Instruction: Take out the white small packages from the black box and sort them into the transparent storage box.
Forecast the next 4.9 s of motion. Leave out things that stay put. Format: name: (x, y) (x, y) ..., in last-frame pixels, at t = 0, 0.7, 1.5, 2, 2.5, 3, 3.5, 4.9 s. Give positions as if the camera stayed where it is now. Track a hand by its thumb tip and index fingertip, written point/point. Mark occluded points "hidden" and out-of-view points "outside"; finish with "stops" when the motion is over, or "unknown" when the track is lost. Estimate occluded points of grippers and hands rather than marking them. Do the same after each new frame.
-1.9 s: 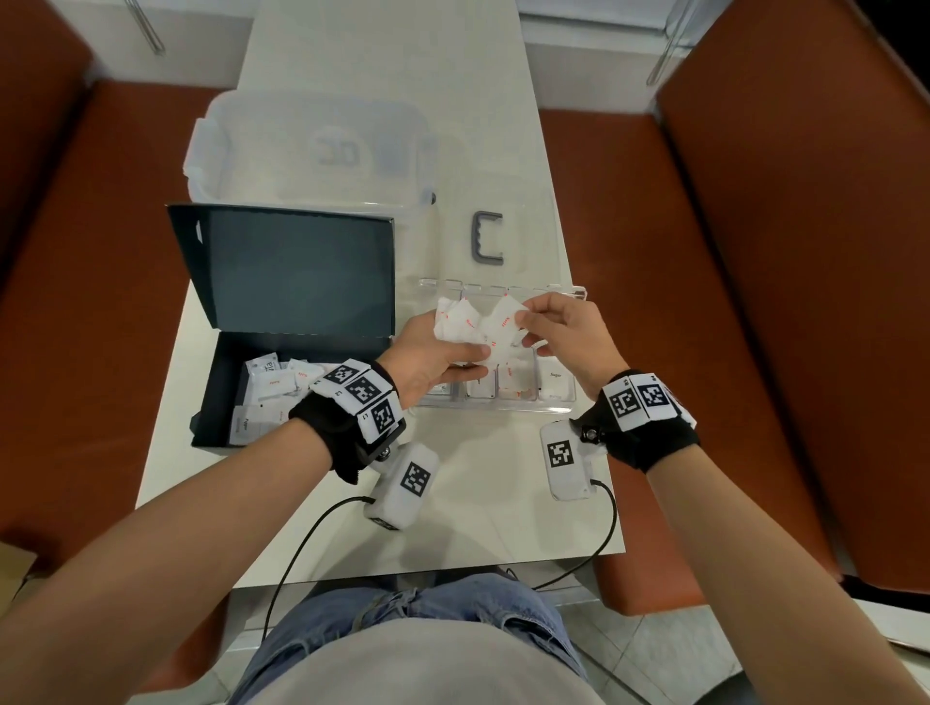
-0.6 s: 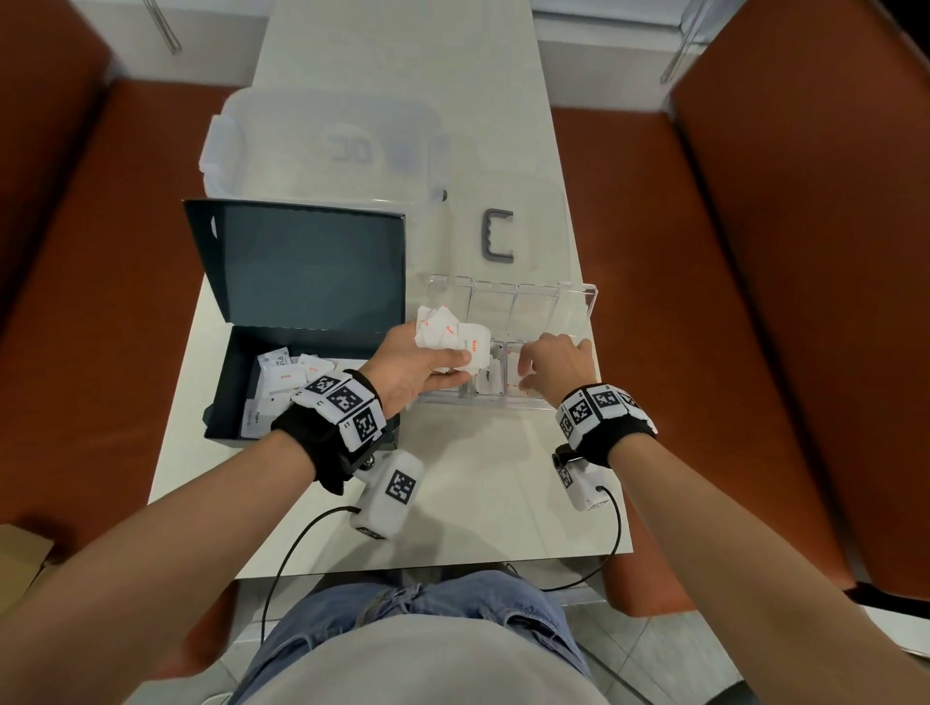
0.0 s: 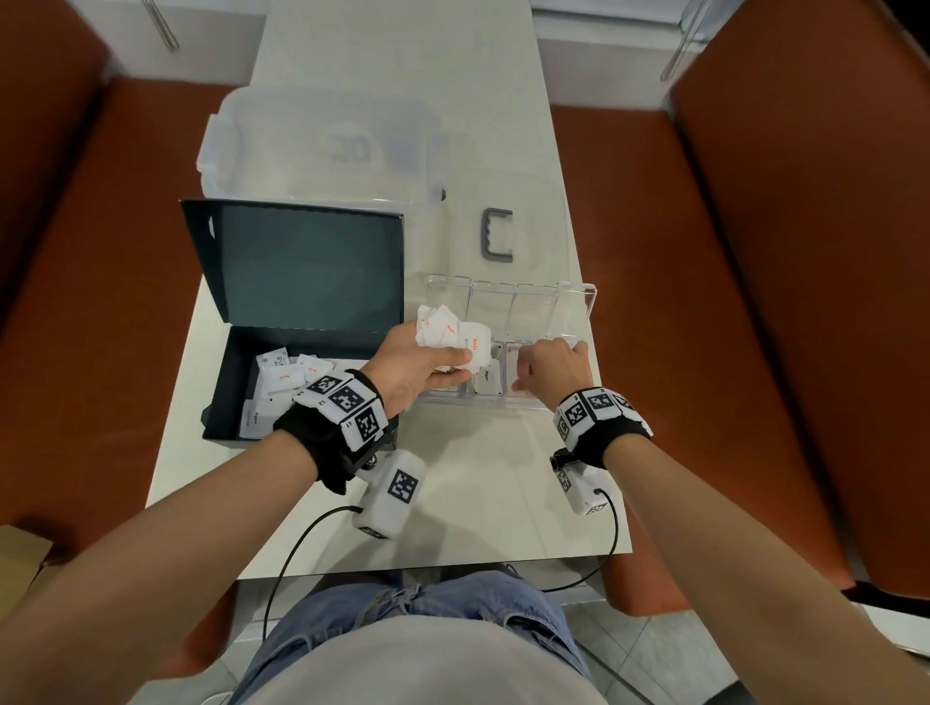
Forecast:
bunch of small white packets: (452, 336) (455, 325) (444, 335) (452, 332) (467, 322) (477, 325) (472, 322) (456, 332)
small white packet with red print: hidden (487, 338) (521, 368) (517, 368) (523, 374) (523, 374) (523, 374) hidden
small white packet with red print: hidden hidden hidden hidden hidden (504, 316) (504, 321) (522, 368)
left hand: (471, 359)/(462, 332) (476, 353)/(473, 330) (462, 359)/(457, 335) (469, 353)/(465, 332) (479, 324)/(486, 318) (490, 336)/(499, 327) (492, 331)/(494, 323) (468, 341)/(465, 330)
right hand: (514, 379)/(527, 376) (491, 324)/(489, 322) (533, 348)/(526, 344) (519, 373)/(517, 366) (491, 338)/(489, 299) (511, 311)/(510, 304) (510, 315)/(516, 317) (527, 354)/(527, 351)

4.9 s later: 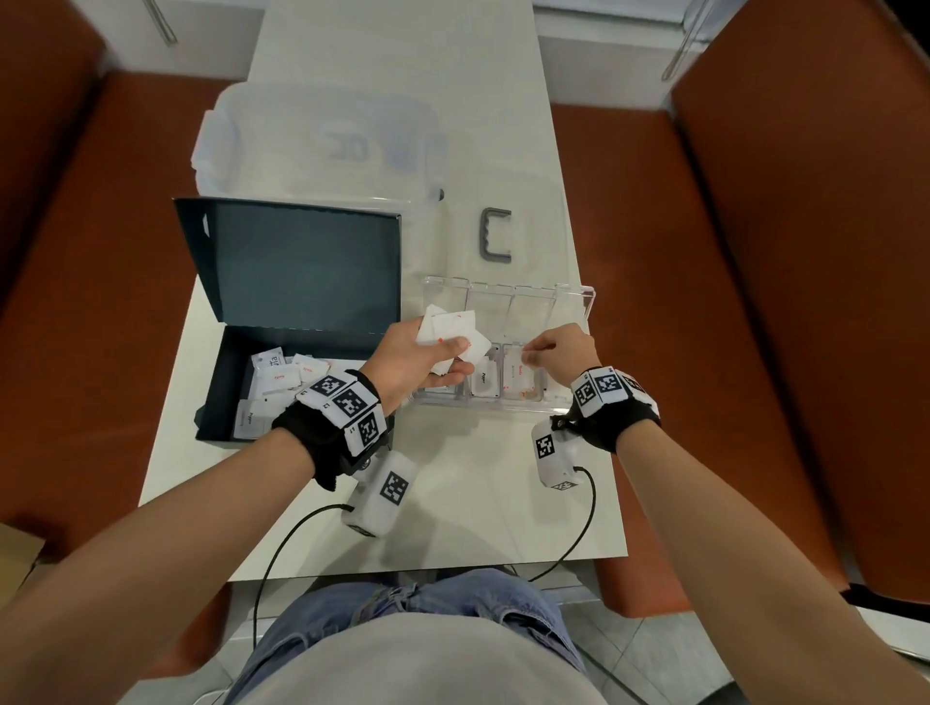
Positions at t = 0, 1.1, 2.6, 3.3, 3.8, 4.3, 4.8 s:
small white packet with red print: hidden hidden (504, 317) (499, 335) (497, 333) (527, 324) (519, 369)
left hand: (465, 343)/(462, 332) (465, 345)/(462, 334) (458, 326)/(470, 327) (477, 337)/(487, 335) (480, 338)/(487, 332) (475, 331)/(477, 331) (467, 337)/(468, 334)
right hand: (524, 356)/(525, 353) (512, 389)/(520, 367) (522, 315)/(518, 308) (503, 318)/(499, 318) (508, 318)/(502, 323) (536, 320)/(537, 311) (534, 356)/(532, 352)

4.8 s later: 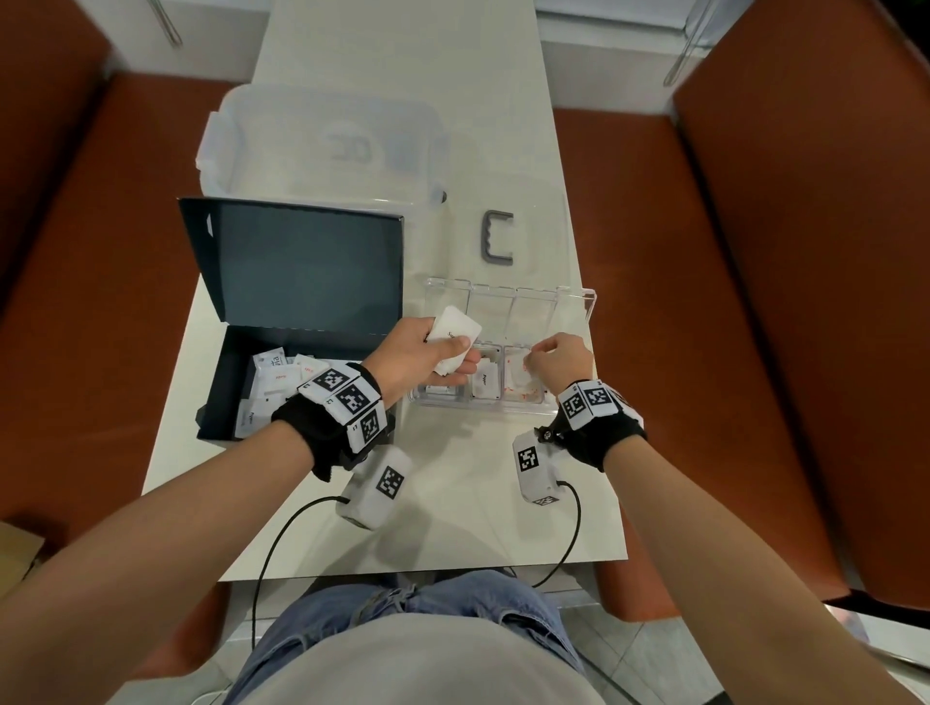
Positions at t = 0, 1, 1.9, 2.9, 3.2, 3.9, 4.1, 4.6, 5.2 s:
bunch of small white packets: (455, 334) (454, 341) (465, 333) (470, 335) (467, 336) (474, 343) (475, 346) (475, 338) (473, 325)
left hand: (468, 338)/(470, 336) (469, 346)/(470, 344) (468, 349)/(483, 332) (486, 338)/(494, 340) (484, 339)/(494, 341) (492, 329)/(502, 340) (471, 342)/(497, 342) (480, 340)/(491, 337) (474, 316)/(487, 321)
right hand: (534, 358)/(532, 354) (515, 385)/(520, 382) (496, 316)/(496, 303) (577, 356)/(570, 360) (569, 365)/(576, 356) (559, 379)/(558, 366) (555, 327)/(547, 327) (511, 329)/(514, 321) (503, 316)/(501, 314)

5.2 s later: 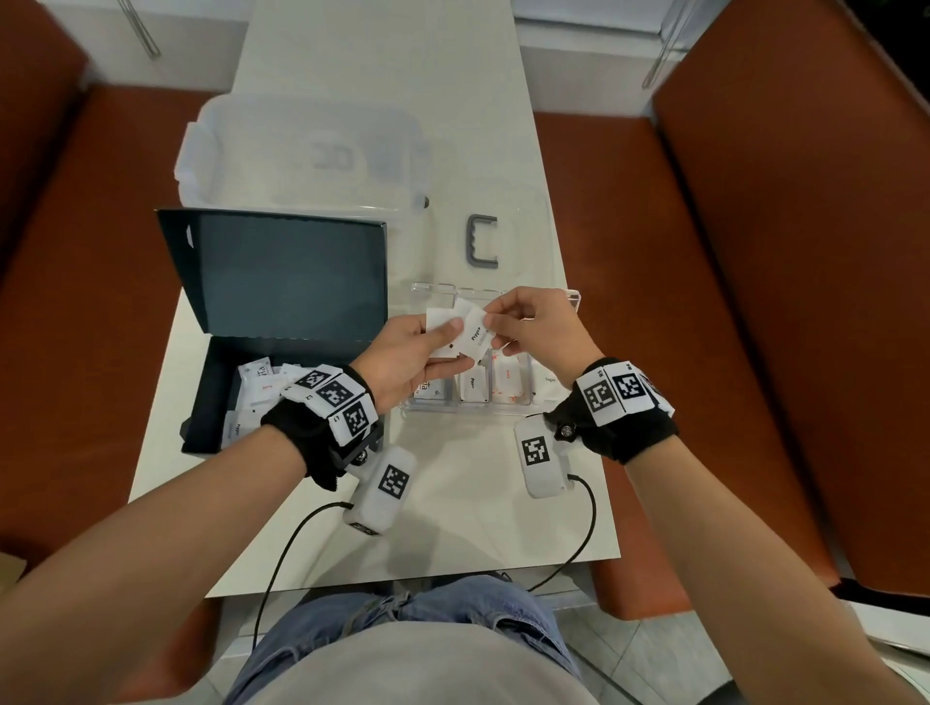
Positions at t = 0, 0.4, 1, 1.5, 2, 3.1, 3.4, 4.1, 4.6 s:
bunch of small white packets: (458, 329) (447, 324) (449, 326) (450, 331) (458, 352) (463, 337) (480, 338) (476, 367) (468, 380)
left hand: (459, 320)/(472, 324) (451, 331)/(462, 326) (451, 333)/(456, 320) (461, 335)/(466, 323) (462, 334)/(484, 339) (459, 322)/(479, 334) (453, 326)/(468, 344) (448, 370)/(460, 359) (468, 416)/(477, 387)
right hand: (488, 319)/(486, 317) (516, 309)/(509, 308) (483, 322)/(488, 323) (468, 323)/(481, 323) (463, 337)/(458, 324) (478, 316)/(465, 307) (489, 318)/(482, 319) (492, 338)/(485, 343) (483, 335)/(482, 339)

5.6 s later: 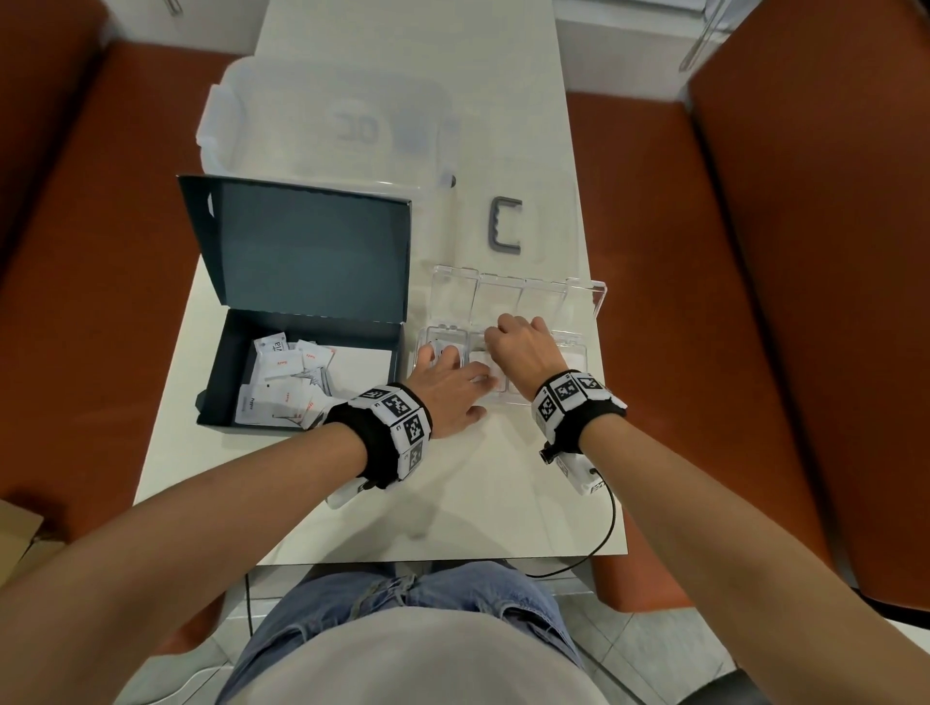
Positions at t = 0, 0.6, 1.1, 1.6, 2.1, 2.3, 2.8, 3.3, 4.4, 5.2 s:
handful of white sachets: hidden hidden hidden (297, 383) (292, 386) (300, 383) (323, 340) (364, 281) (436, 294) (442, 290)
left hand: (485, 405)/(495, 379) (489, 392)/(498, 368) (358, 313)/(371, 308) (277, 394)/(278, 348) (280, 384)/(280, 364) (285, 383)/(286, 362) (287, 315)/(282, 317) (341, 275)/(369, 267) (437, 297)/(438, 262) (446, 294)/(441, 266)
right hand: (503, 347)/(495, 342) (507, 332)/(487, 319) (431, 254)/(410, 255) (316, 382)/(332, 381) (301, 399)/(303, 392) (315, 390)/(312, 381) (333, 335)/(335, 328) (380, 270)/(375, 255) (475, 297)/(477, 292) (481, 311)/(481, 310)

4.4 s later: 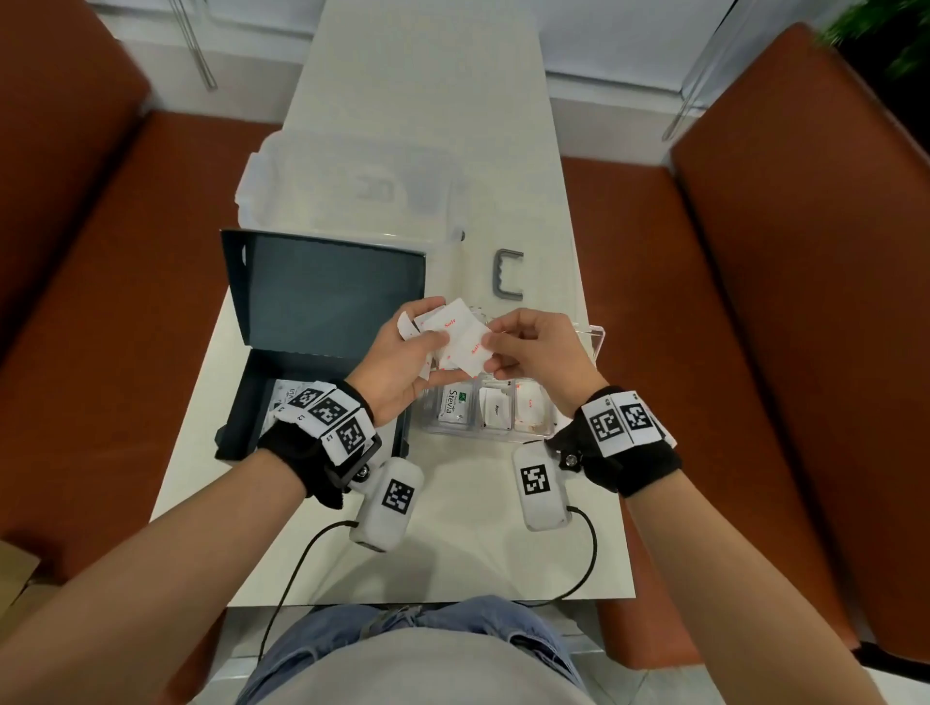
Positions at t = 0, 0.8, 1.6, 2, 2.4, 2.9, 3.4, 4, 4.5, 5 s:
handful of white sachets: (449, 336) (454, 332) (489, 352) (472, 345) (477, 352) (456, 376) (476, 389) (484, 388) (501, 389) hidden
small white packet with red print: hidden hidden (523, 354) (527, 336) (503, 353) (518, 347) (510, 354) (511, 361) (536, 361) (535, 411)
left hand: (450, 339)/(451, 307) (458, 336)/(454, 311) (516, 342)/(519, 339) (501, 345)/(491, 339) (517, 376)/(502, 350) (487, 362)/(492, 361) (505, 339)/(523, 370) (516, 338)/(525, 360) (538, 340)/(549, 366) (499, 407)/(526, 406)
right hand: (485, 339)/(487, 334) (490, 352)/(490, 351) (541, 353)/(532, 349) (544, 336)/(537, 331) (518, 356)/(509, 354) (537, 345)/(534, 345) (522, 347)/(508, 342) (519, 343)/(504, 329) (545, 353)/(538, 346) (543, 397)/(535, 397)

